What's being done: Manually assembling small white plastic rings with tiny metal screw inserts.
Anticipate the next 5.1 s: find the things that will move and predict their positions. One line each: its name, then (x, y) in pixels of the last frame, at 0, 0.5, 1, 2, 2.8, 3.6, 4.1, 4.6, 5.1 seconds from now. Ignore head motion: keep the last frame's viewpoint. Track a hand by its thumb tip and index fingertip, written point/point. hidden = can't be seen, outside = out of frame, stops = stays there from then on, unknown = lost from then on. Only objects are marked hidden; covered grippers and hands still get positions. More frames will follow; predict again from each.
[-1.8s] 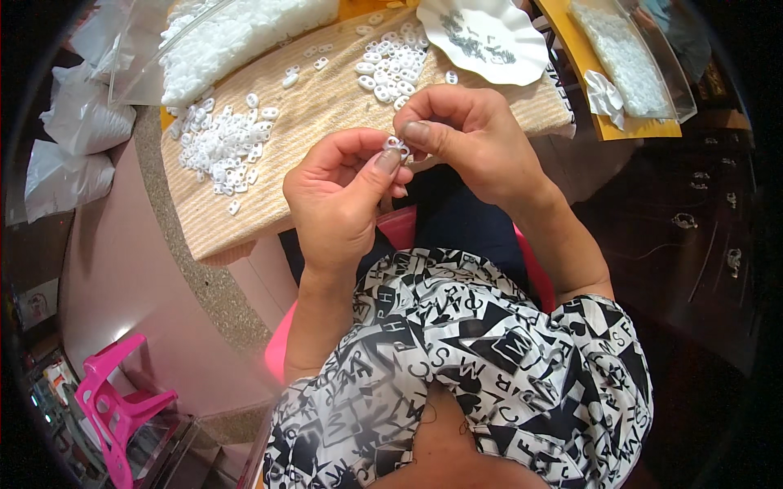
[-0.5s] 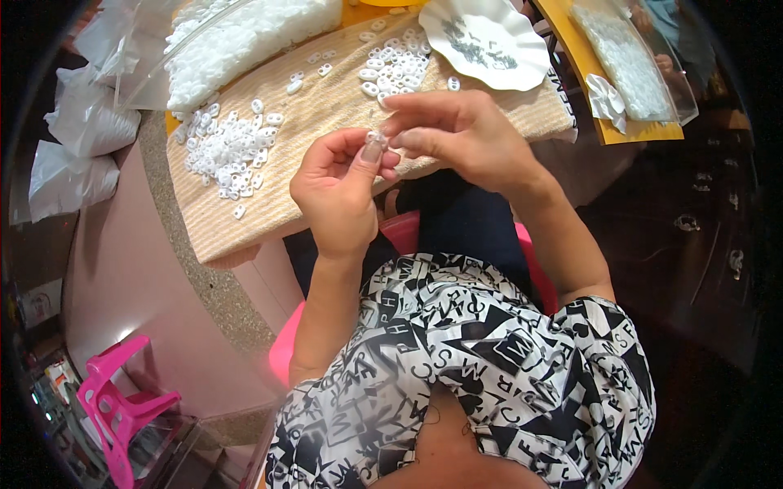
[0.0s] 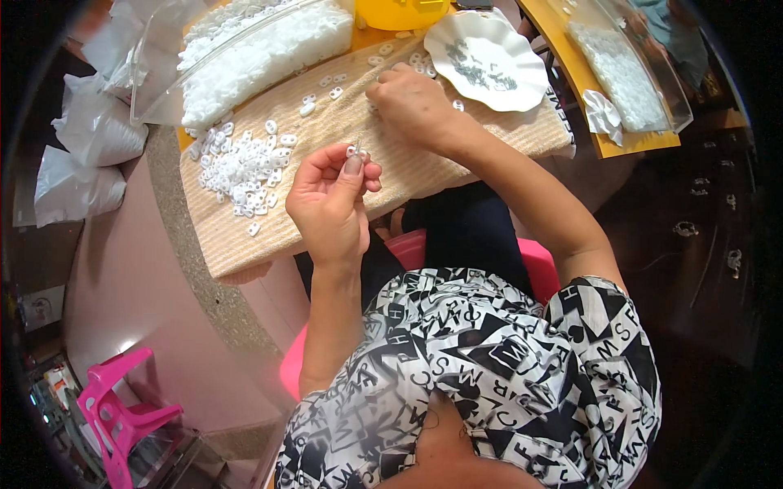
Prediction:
small white two-hole plastic insert: (356, 152) (363, 154) (399, 167) (402, 169) (413, 181) (413, 180) (426, 194) (426, 204) (422, 193)
white oval plastic shell: (395, 129) (409, 144) (423, 159) (425, 174) (435, 164) (426, 173) (439, 180) (438, 194) (431, 183)
left hand: (354, 158)/(350, 148) (361, 161)/(356, 150) (395, 175)/(392, 162) (397, 175)/(394, 162) (409, 184)/(406, 172) (411, 187)/(405, 173) (433, 201)/(424, 164) (434, 212)/(423, 178) (428, 204)/(416, 163)
right hand: (383, 106)/(382, 100) (381, 117)/(372, 104) (433, 159)/(410, 145) (427, 177)/(417, 169) (440, 169)/(422, 152) (433, 180)/(414, 166) (441, 185)/(440, 171) (442, 196)/(443, 190) (437, 187)/(435, 182)

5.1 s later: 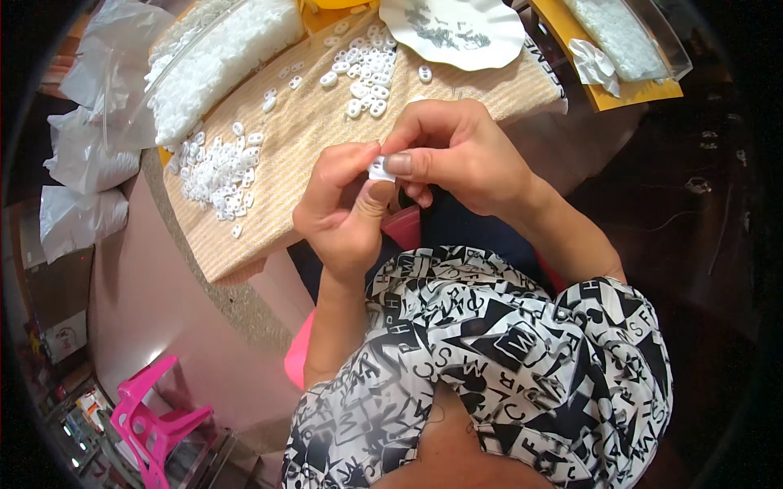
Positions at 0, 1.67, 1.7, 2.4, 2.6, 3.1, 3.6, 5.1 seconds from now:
small white two-hole plastic insert: hidden (331, 80) (329, 81) (338, 133) (345, 148) (356, 154) (362, 161) (368, 159)
left hand: (388, 188)/(372, 145) (360, 112)/(365, 103) (356, 112)/(360, 103) (331, 140)/(332, 117) (340, 159)/(335, 132) (357, 167)/(347, 147) (364, 172)/(352, 147) (368, 163)/(361, 152)
right hand: (395, 168)/(394, 163) (471, 33)/(468, 32) (471, 30)/(468, 29) (425, 60)/(416, 60) (393, 115)/(377, 106) (387, 139)/(375, 136) (383, 146)/(373, 146) (383, 148)/(376, 145)

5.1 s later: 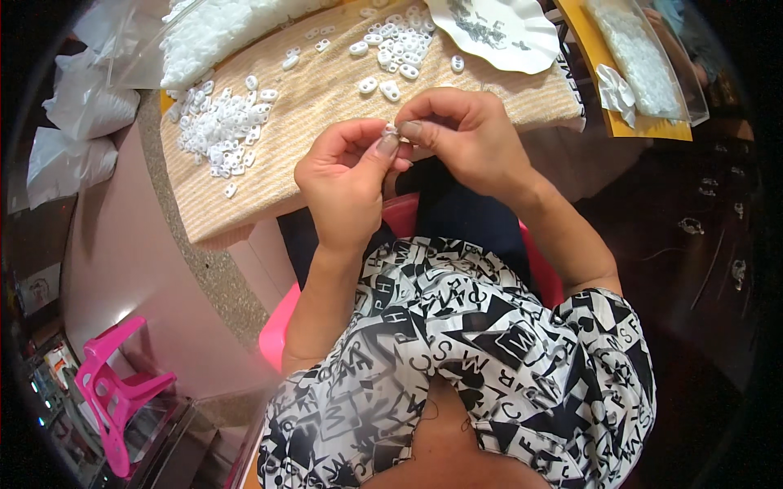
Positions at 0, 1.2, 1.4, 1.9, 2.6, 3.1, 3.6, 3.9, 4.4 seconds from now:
small white two-hole plastic insert: (390, 132) (385, 131) (388, 133) (387, 132) (401, 144) (410, 153) (410, 163) (418, 175) (423, 189)
white oval plastic shell: (389, 90) (430, 104) (423, 111) (430, 111) (420, 130) (415, 141) (414, 148) (420, 163) (421, 178)
left hand: (389, 136)/(384, 124) (378, 135)/(378, 122) (382, 136)/(382, 124) (385, 137)/(383, 124) (400, 148)/(396, 133) (406, 160)/(403, 146) (418, 167)/(412, 139) (426, 188)/(421, 153) (434, 196)/(423, 171)
right hand: (409, 124)/(401, 120) (444, 96)/(424, 94) (439, 103)/(420, 99) (439, 112)/(426, 100) (436, 136)/(423, 124) (431, 146)/(418, 133) (430, 152)/(431, 148) (433, 167)/(440, 162) (435, 180)/(444, 172)

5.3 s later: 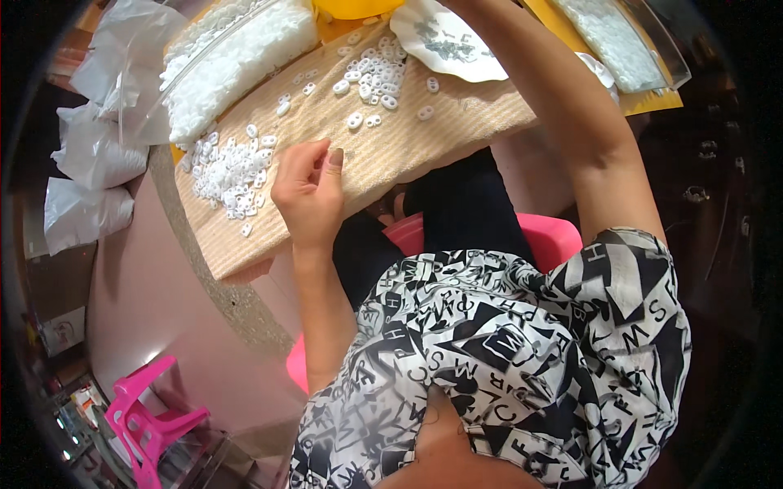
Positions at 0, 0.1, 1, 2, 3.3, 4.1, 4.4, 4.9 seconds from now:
small white two-hole plastic insert: (373, 121) (373, 121) hidden (383, 162) hidden hidden (375, 163) (380, 169)
left hand: (338, 154)/(329, 146) (348, 149)/(344, 136) (339, 148)/(335, 142) (368, 173)/(372, 161) (348, 167)/(343, 153) (370, 168)/(371, 157) (371, 170)/(371, 152) (380, 174)/(375, 159)
right hand: outside outside (466, 32)/(460, 27) (399, 148)/(394, 151) (401, 133)/(397, 137) (398, 147)/(395, 148) (401, 149)/(396, 152) (398, 157)/(391, 163)

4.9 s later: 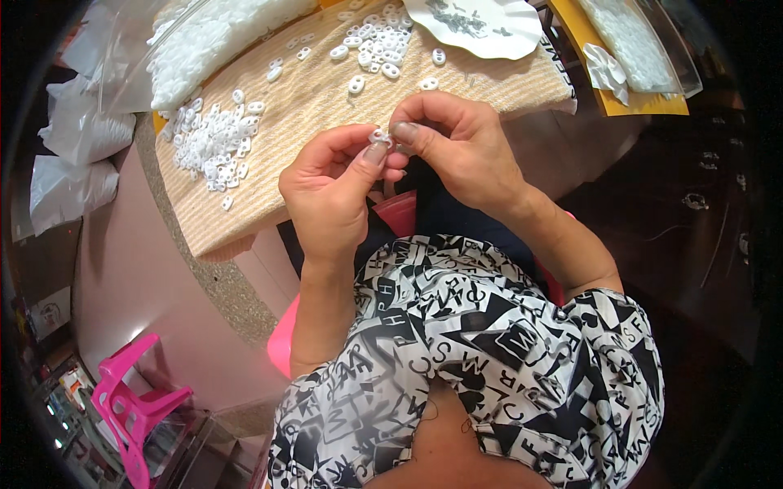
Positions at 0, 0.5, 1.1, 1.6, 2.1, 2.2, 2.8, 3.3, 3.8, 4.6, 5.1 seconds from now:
small white two-hole plastic insert: (380, 138) (385, 142) (387, 149) (378, 133) (365, 130) (343, 124) (339, 126) (372, 135) (376, 139) (384, 146) (387, 155)
white oval plastic shell: (356, 84) (356, 84) (356, 84) (356, 84) (356, 84) (356, 84) (379, 76) (397, 117) (398, 122) (388, 131) (393, 140)
left hand: (379, 144)/(375, 128) (383, 147)/(379, 133) (387, 152)/(386, 143) (376, 137)/(376, 128) (360, 132)/(357, 122) (339, 129)/(337, 119) (331, 133)/(330, 121) (367, 137)/(366, 129) unknown
right hand: (400, 127)/(393, 132) (403, 130)/(397, 137) (400, 141)/(400, 142) (398, 129)/(384, 121) (404, 104)/(396, 96) (399, 84)/(392, 77) (379, 72)/(366, 69) (407, 122)/(393, 110) (407, 128)/(397, 118) (404, 133)/(387, 119) (405, 145)/(404, 137)

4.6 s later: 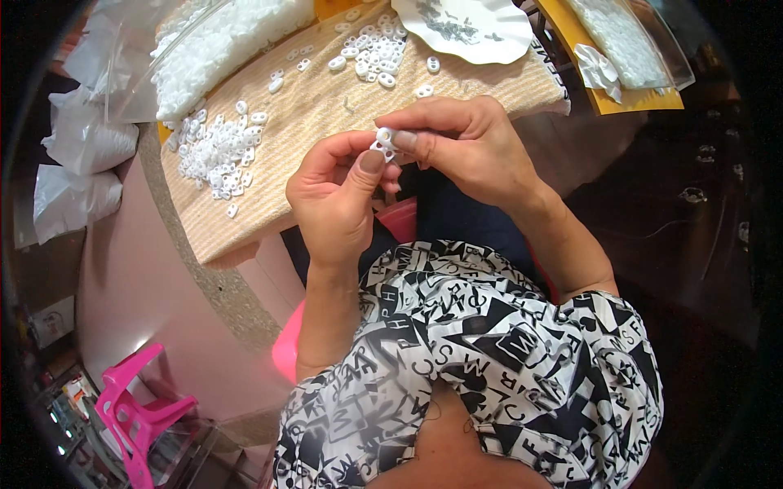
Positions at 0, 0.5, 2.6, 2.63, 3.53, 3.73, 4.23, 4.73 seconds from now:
small white two-hole plastic insert: (382, 152) (385, 160) (380, 169) (381, 169) (381, 177) stops
white oval plastic shell: (385, 137) (390, 145) (379, 155) (379, 154) (382, 170) (378, 171) (383, 163) (383, 166)
left hand: (375, 149)/(373, 133) (385, 163)/(384, 129) (372, 193)/(356, 141) (372, 192)/(357, 142) (387, 184)/(370, 157) (386, 188)/(369, 157) (386, 189)/(362, 151) (380, 184)/(363, 153)
right hand: (400, 138)/(384, 126) (402, 149)/(401, 142) (405, 178)/(383, 142) (406, 178)/(383, 141) (412, 182)/(393, 157) (406, 184)/(392, 163) (401, 176)/(389, 146) (401, 179)/(388, 149)

